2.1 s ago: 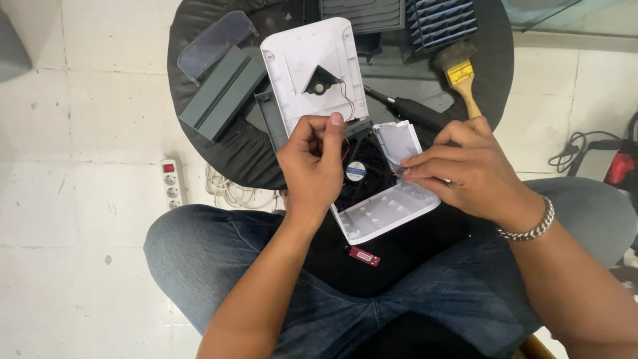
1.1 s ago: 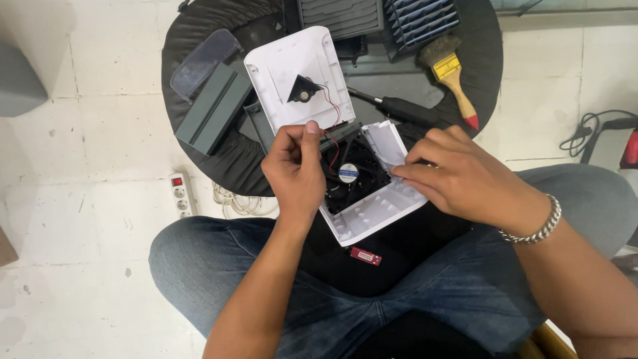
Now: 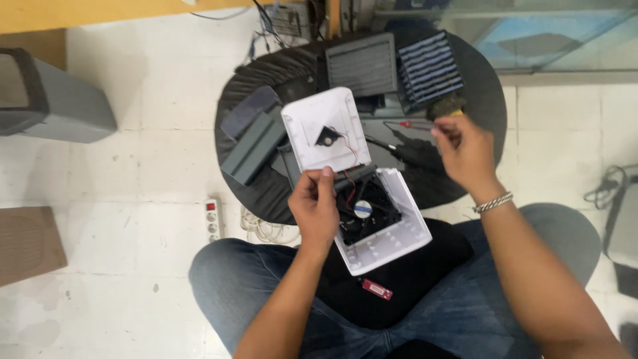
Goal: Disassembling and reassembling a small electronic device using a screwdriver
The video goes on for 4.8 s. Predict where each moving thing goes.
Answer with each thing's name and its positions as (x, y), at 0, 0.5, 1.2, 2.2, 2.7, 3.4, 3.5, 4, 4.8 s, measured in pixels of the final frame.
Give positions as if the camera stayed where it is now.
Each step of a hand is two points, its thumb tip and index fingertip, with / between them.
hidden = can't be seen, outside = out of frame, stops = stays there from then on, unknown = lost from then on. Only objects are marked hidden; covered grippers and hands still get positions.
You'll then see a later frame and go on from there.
white device housing with black fan: (377, 219) (375, 223) (369, 223) (372, 221) (377, 203) stops
small red-handled screwdriver: (414, 126) (399, 127) stops
large black-handled screwdriver: (409, 155) (409, 159) (458, 266) (404, 227) (404, 188) stops
left hand: (325, 169)/(333, 177) (303, 186)/(321, 192) (350, 181)/(352, 181) (410, 272)/(381, 212) (413, 250)/(390, 200) (416, 253)/(387, 199) (416, 254)/(387, 199) (414, 261)/(386, 190) (409, 254)/(386, 214)
right hand: (433, 132)/(440, 122) (417, 169)/(419, 146) (462, 287)/(511, 255) (399, 235)/(407, 215) (405, 198)/(406, 176) (410, 207)/(419, 192) (411, 205)/(420, 191) (410, 206)/(422, 195) (411, 206)/(421, 198)

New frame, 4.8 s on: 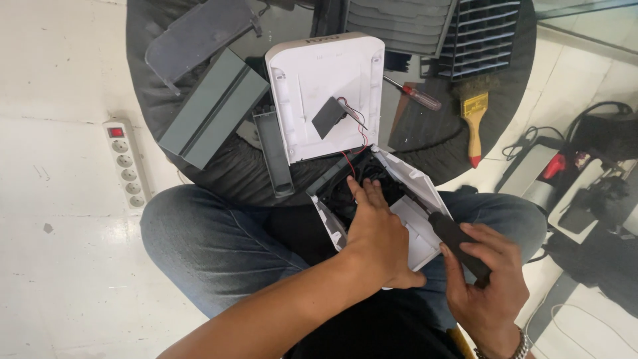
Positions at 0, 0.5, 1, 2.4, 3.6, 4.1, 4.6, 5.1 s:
large black-handled screwdriver: (447, 229) (448, 228) (449, 229) (455, 229) (451, 230) (458, 228) (458, 223) (453, 226)
left hand: (423, 282)/(391, 217) (427, 282)/(391, 216) (427, 283)/(390, 211) (425, 287)/(392, 203) (374, 196)/(386, 181) (377, 186)/(397, 168) (379, 183)/(388, 180) (376, 182)/(390, 177)
right hand: (446, 246)/(467, 249) (441, 249)/(472, 232) (450, 260)/(490, 258) (480, 274)/(489, 256) (467, 256)/(504, 254) (469, 253)/(509, 249) (474, 256)/(502, 246) (463, 270)/(508, 246)

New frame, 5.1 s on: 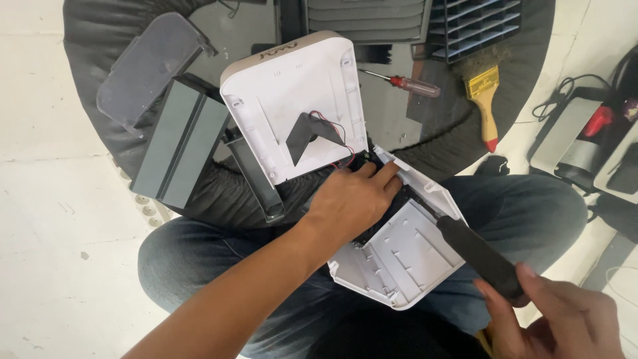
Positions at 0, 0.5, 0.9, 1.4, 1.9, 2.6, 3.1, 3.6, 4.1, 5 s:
large black-handled screwdriver: (463, 239) (452, 245) (461, 245) (455, 253) (465, 252) (455, 255) (463, 247) (460, 244) (463, 243) (471, 243)
left hand: (375, 192)/(389, 184) (374, 197)/(389, 185) (372, 198)/(390, 185) (364, 202)/(392, 183) (369, 207)/(392, 180) (365, 206)/(380, 191) (370, 209)/(404, 198) (381, 225)/(407, 189) (373, 213)/(407, 188) (365, 218)/(408, 191)
right hand: (478, 290)/(528, 262) (483, 298)/(499, 271) (483, 291)/(524, 285) (475, 300)/(491, 280) (472, 277)/(522, 276) (490, 310)/(501, 286) (492, 286)/(525, 284) (485, 284)/(519, 276) (491, 302)/(519, 270) (513, 295)/(535, 270)

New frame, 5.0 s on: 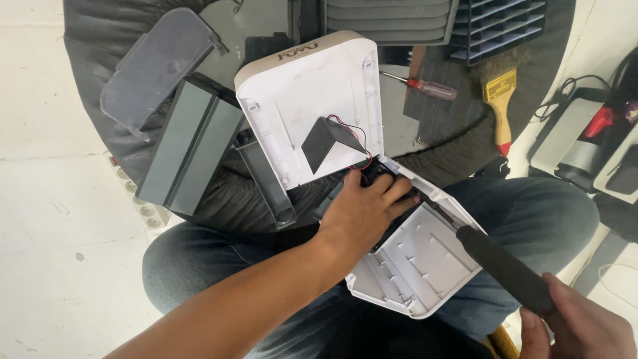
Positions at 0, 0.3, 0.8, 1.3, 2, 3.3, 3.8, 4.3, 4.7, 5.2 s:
white device housing with black fan: (409, 237) (407, 237) (409, 238) (410, 237) (406, 236) (402, 235) (403, 237) (399, 232) (401, 225) (396, 220)
large black-handled screwdriver: (484, 251) (483, 251) (479, 249) (482, 248) (480, 250) (477, 249) (473, 252) (487, 272) (503, 297) (503, 303)
right hand: (528, 305)/(550, 281) (511, 300)/(517, 299) (526, 308)/(541, 289) (521, 295)/(542, 289) (507, 299)/(545, 279) (504, 308)/(550, 275) (499, 311)/(535, 285) (510, 312)/(521, 302) (509, 318)/(530, 311) (499, 319)/(532, 306)

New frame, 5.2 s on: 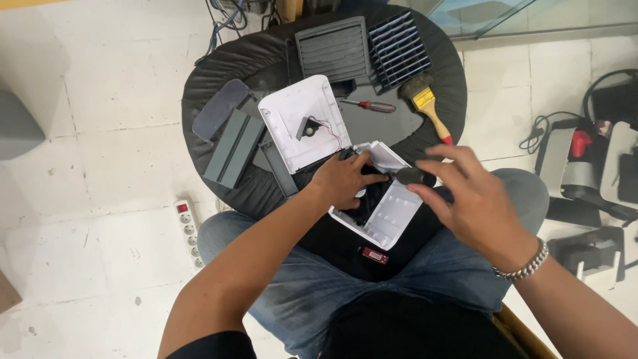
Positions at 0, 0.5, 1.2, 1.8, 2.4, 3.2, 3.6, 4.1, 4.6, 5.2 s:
white device housing with black fan: (373, 195) (371, 195) (374, 197) (378, 204) (377, 207) (375, 207) (367, 205) (373, 213) (380, 218) (380, 218)
large black-handled screwdriver: (408, 177) (409, 179) (412, 176) (407, 171) (396, 173) (438, 192) (498, 188) (474, 200) (473, 212) (466, 225)
left hand: (358, 203)/(385, 177) (357, 204)/(384, 178) (359, 204)/(387, 176) (359, 205)/(385, 177) (359, 193)/(383, 178) (356, 196)/(379, 179) (355, 194)/(366, 180) (352, 201)/(357, 179) (411, 228)/(406, 197) (406, 268)/(404, 262)
right hand: (412, 191)/(423, 172) (415, 192)/(423, 177) (416, 192)/(430, 173) (426, 196)/(425, 173) (412, 202)/(412, 179) (459, 214)/(482, 193) (563, 197)/(562, 192) (520, 202)/(502, 202) (523, 209)/(499, 207) (526, 218)/(499, 208)

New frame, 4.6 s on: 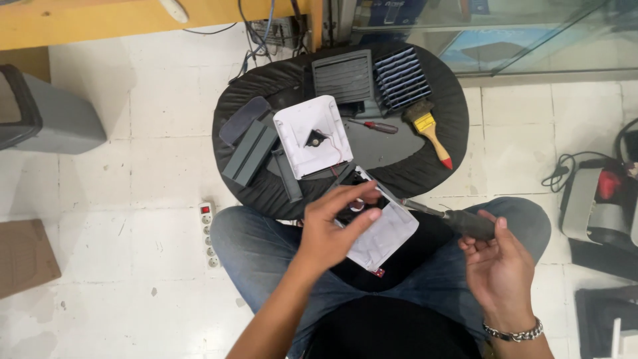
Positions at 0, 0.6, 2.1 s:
large black-handled screwdriver: (457, 219) (444, 227) (446, 241)
left hand: (378, 212)/(374, 185) (364, 239)/(362, 233) (346, 297)/(340, 294)
right hand: (501, 218)/(481, 217) (496, 222)/(475, 214) (514, 236)/(496, 215)

